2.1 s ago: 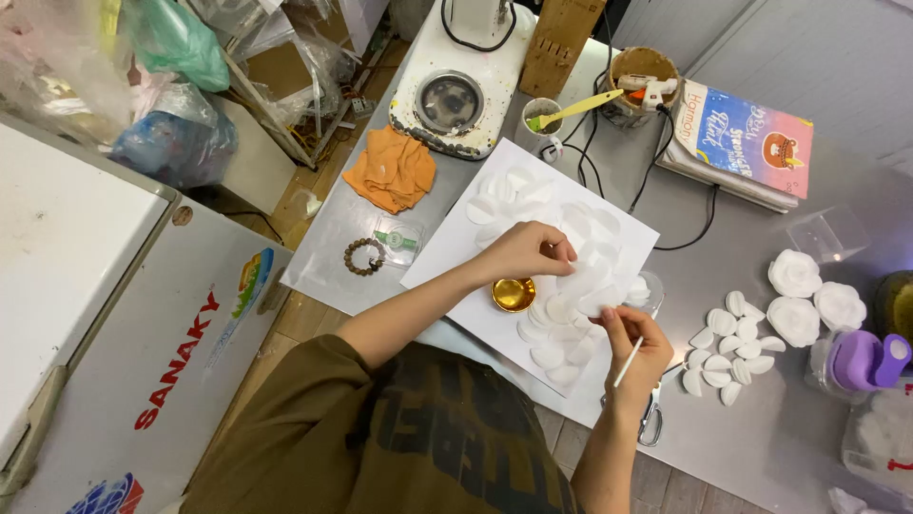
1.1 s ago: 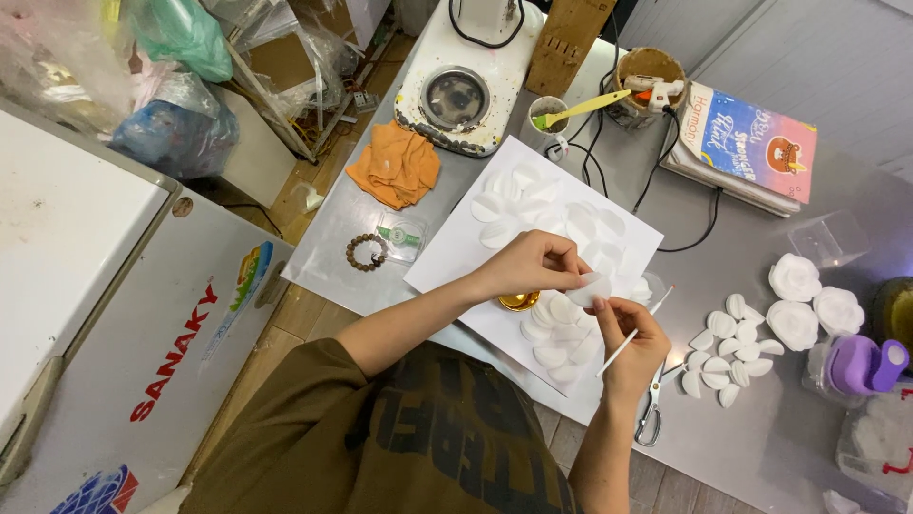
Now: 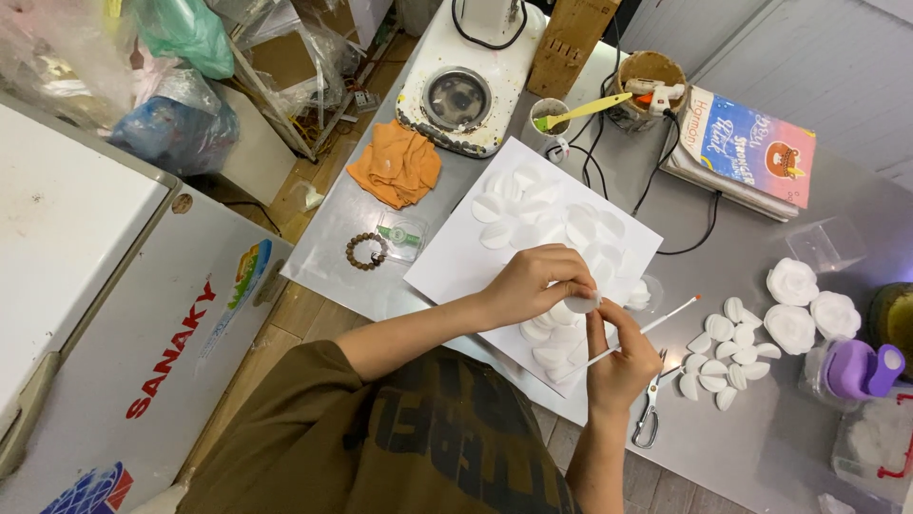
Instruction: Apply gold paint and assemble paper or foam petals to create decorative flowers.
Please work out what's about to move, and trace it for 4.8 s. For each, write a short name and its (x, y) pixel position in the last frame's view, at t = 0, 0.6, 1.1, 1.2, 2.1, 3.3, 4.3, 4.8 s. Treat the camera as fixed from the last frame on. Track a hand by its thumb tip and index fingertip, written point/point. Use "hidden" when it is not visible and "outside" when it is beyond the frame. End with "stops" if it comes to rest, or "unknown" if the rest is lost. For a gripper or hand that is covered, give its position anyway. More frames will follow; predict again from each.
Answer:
thin white paintbrush: (642, 331) (615, 347) (616, 342) (612, 341) (673, 294) (675, 351) (613, 317) (588, 359)
white foam petal piece: (582, 300) (582, 301) (573, 309) (571, 317) (619, 294) (643, 320) (572, 282) (557, 315)
white foam petal: hidden hidden hidden hidden hidden (602, 234) (574, 275) hidden
left hand: (591, 296)/(590, 290) (590, 285)/(583, 280) (591, 294)/(590, 280) (585, 305)/(595, 278) (507, 326)/(531, 266) (587, 248)/(588, 237) (573, 266)/(585, 254) (542, 319)/(545, 303)
right hand: (592, 309)/(604, 302) (588, 304)/(586, 303) (590, 309)/(582, 310) (589, 310)/(579, 312) (638, 275)/(648, 277) (646, 325)/(653, 326) (581, 297)/(582, 278) (566, 324)/(573, 318)

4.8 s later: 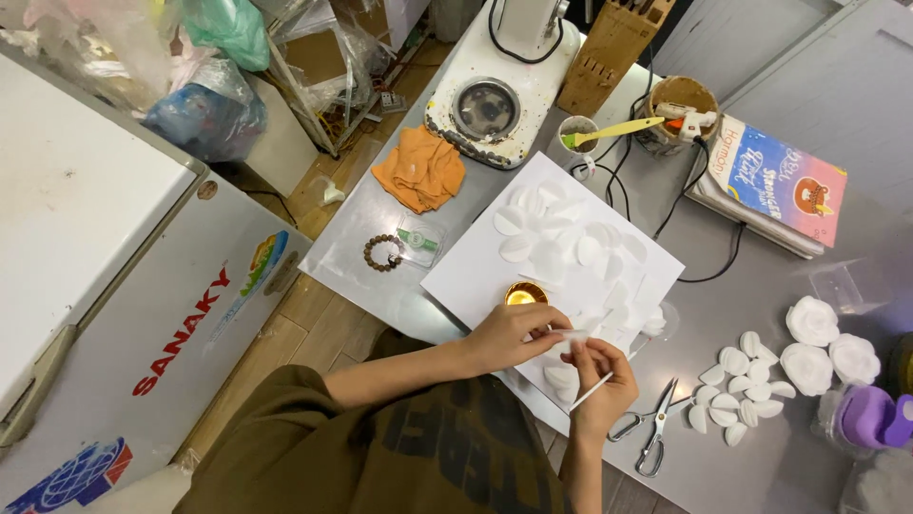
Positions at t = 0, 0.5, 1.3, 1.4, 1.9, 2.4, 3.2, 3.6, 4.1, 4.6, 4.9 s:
thin white paintbrush: (601, 383) (622, 381) (620, 366) (617, 360) (615, 353) (607, 351) (631, 363) (626, 359) (617, 358) (603, 346) (604, 349)
white foam petal piece: (573, 336) (583, 334) (581, 326) (578, 321) (576, 321) (570, 330) (574, 341) (578, 333) (560, 334) (556, 326) (561, 323)
white foam petal: (515, 248) (515, 248) (511, 253) (527, 277) (575, 314) hidden hidden hidden hidden hidden hidden
left hand: (560, 338)/(564, 323) (513, 263)/(507, 244) (503, 242)/(504, 238) (523, 267)/(525, 262) (571, 311)/(579, 293) (563, 309)/(573, 313) (570, 329)/(548, 311) (554, 363)/(559, 340) (546, 356)/(550, 321) (549, 356)/(558, 325) (555, 343)/(563, 318)
right hand: (581, 345)/(588, 339) (595, 349)/(600, 346) (592, 336)/(598, 330) (589, 330)/(595, 325) (588, 331)/(590, 326) (592, 336)/(584, 332) (578, 353)/(586, 343) (587, 339)/(603, 312) (579, 341)/(581, 322) (573, 318)/(583, 310) (588, 328)/(587, 319)

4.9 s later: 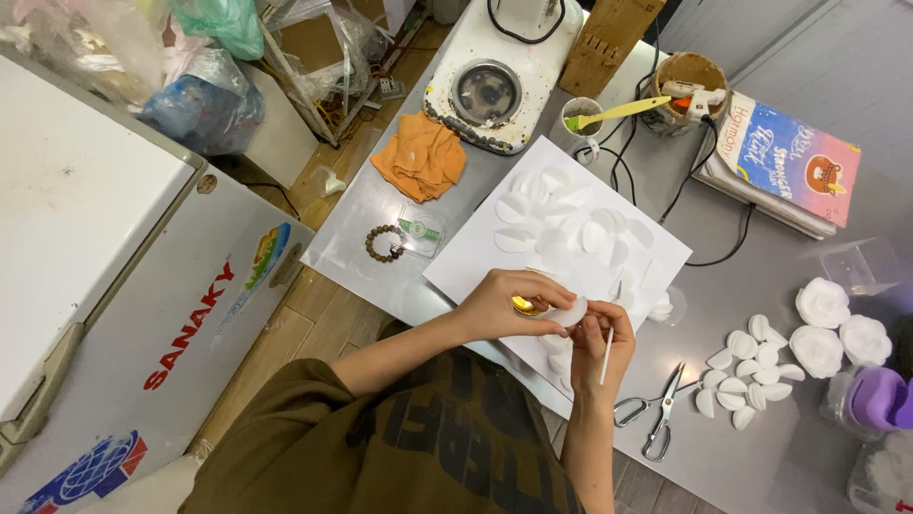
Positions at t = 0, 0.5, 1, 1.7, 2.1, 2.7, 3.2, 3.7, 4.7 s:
thin white paintbrush: (611, 337) (613, 340) (613, 337) (609, 344) (605, 344) (606, 345) (621, 348) (627, 354) (627, 357)
white foam petal piece: (566, 311) (566, 323) (566, 313) (577, 307) (572, 314) (565, 319) (575, 344) (572, 329) (574, 323)
left hand: (559, 332)/(568, 306) (556, 316)/(567, 307) (557, 298)/(564, 294) (545, 296)/(561, 283) (548, 308)/(569, 294) (548, 303)/(558, 298) (552, 345)/(559, 352) (553, 351)/(552, 324) (553, 344)/(564, 316)
right hand: (593, 315)/(593, 306) (590, 324)/(590, 301) (585, 317)/(584, 310) (601, 318)/(593, 311) (584, 321)/(580, 315) (578, 324)/(576, 321) (589, 328)/(608, 305) (583, 336)/(601, 315) (596, 338)/(596, 325)

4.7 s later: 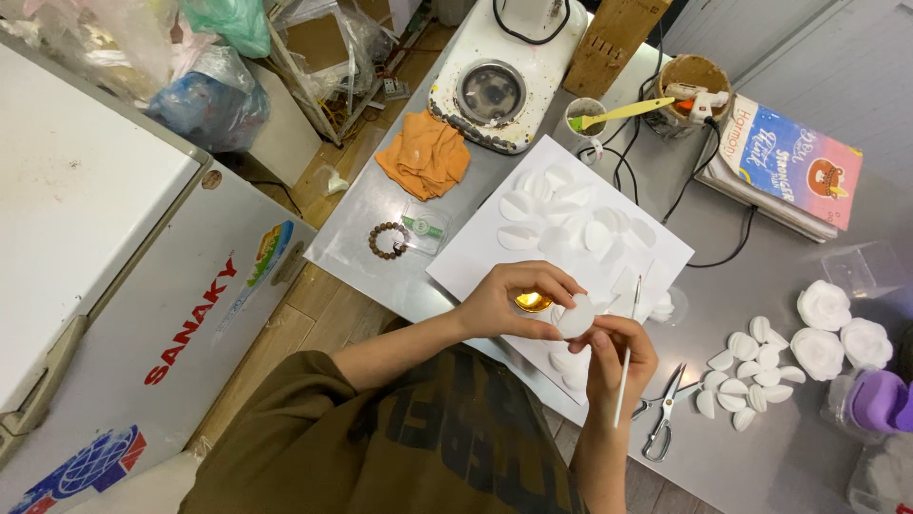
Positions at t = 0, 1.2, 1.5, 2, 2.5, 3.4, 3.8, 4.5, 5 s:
thin white paintbrush: (628, 351) (585, 313) (628, 319) (628, 361) (646, 365) (600, 323) (648, 327) (609, 337) (594, 338)
white foam petal piece: (575, 317) (525, 266) (528, 271) (556, 307) (549, 296) (529, 270) (555, 291) (571, 302) (572, 303)
white foam petal: hidden hidden hidden hidden hidden hidden (610, 304) (579, 303) hidden
left hand: (554, 337)/(566, 309) (498, 254)/(525, 254) (501, 259)/(528, 259) (536, 291)/(555, 293) (530, 285)/(546, 281) (510, 264)/(524, 256) (536, 281)/(551, 278) (546, 308)/(561, 290) (546, 313)/(560, 294)
right hand: (598, 333)/(597, 320) (571, 283)/(567, 298) (619, 287)/(602, 296) (622, 339)/(599, 333) (599, 326)/(607, 329) (578, 312)/(580, 303) (615, 309)/(631, 293) (579, 311)/(581, 313) (571, 310)/(571, 312)

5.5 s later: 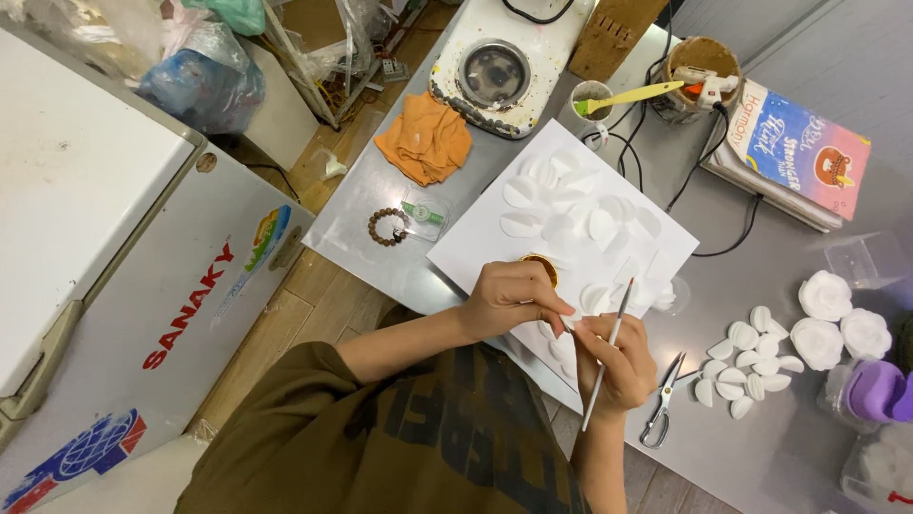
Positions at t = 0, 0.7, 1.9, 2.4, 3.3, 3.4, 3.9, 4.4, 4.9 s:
thin white paintbrush: (608, 354) (609, 337) (590, 328) (622, 329) (624, 342) (624, 344) (600, 370) (604, 333) (656, 358)
white foam petal piece: (571, 321) (557, 309) (524, 253) (540, 266) (556, 290) (556, 290) (553, 282) (587, 313) (641, 322)
left hand: (562, 331)/(567, 310) (570, 296)/(567, 294) (516, 250)/(526, 238) (523, 262)/(533, 261) (536, 282)/(548, 283) (536, 282)/(548, 283) (535, 277)/(543, 278) (568, 319)/(569, 314) (519, 199)/(513, 191)
right hand: (574, 319)/(583, 327) (557, 324)/(580, 308) (592, 293)/(563, 278) (633, 324)/(606, 300) (611, 343)/(611, 316) (609, 341)/(610, 316) (593, 370)/(577, 344) (587, 320)/(590, 310) (651, 330)/(654, 327)

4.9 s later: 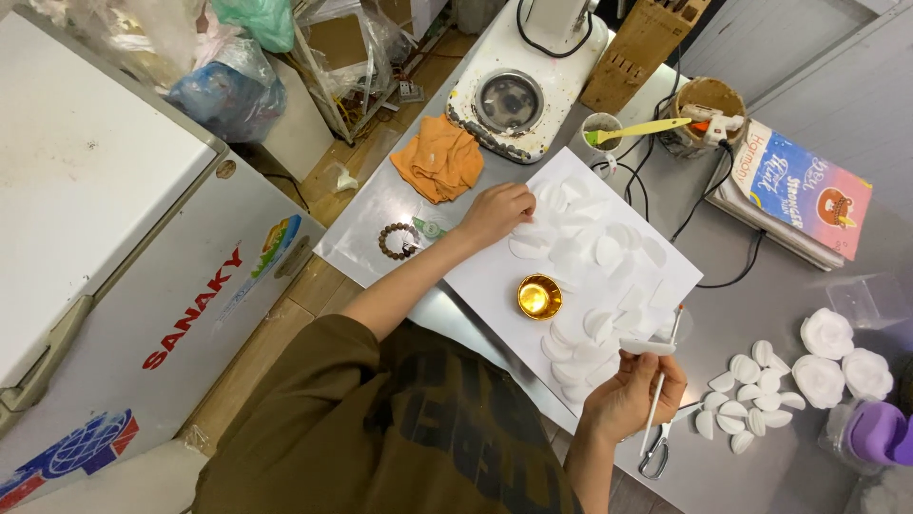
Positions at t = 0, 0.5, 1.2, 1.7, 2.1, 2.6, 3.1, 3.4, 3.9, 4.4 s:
thin white paintbrush: (660, 381) (641, 349) (622, 343) (623, 339) (621, 349) (626, 335) (631, 350) stops
white foam petal piece: (646, 346) (601, 308) (583, 296) (588, 296) (580, 305) (578, 315) (584, 315) (579, 330) (587, 319) (597, 315)
white foam petal: (536, 213) (560, 234) (583, 289) hidden hidden hidden hidden hidden hidden hidden
left hand: (531, 220)/(525, 212) (546, 243)/(536, 244) (570, 294)/(552, 296) (585, 315)/(576, 296) (580, 299)/(584, 292) (585, 311)/(591, 298) (588, 314)/(604, 297) (587, 317)/(595, 308) (583, 334)/(599, 310) (586, 347)/(624, 296)
right hand: (656, 353)/(659, 351) (614, 316)/(624, 322) (590, 305)/(600, 310) (594, 307)/(604, 311) (591, 315)/(606, 320) (580, 321)/(602, 313) (595, 312)/(597, 317) (594, 320)/(596, 326) (597, 319)/(598, 325) (600, 325)/(611, 329)

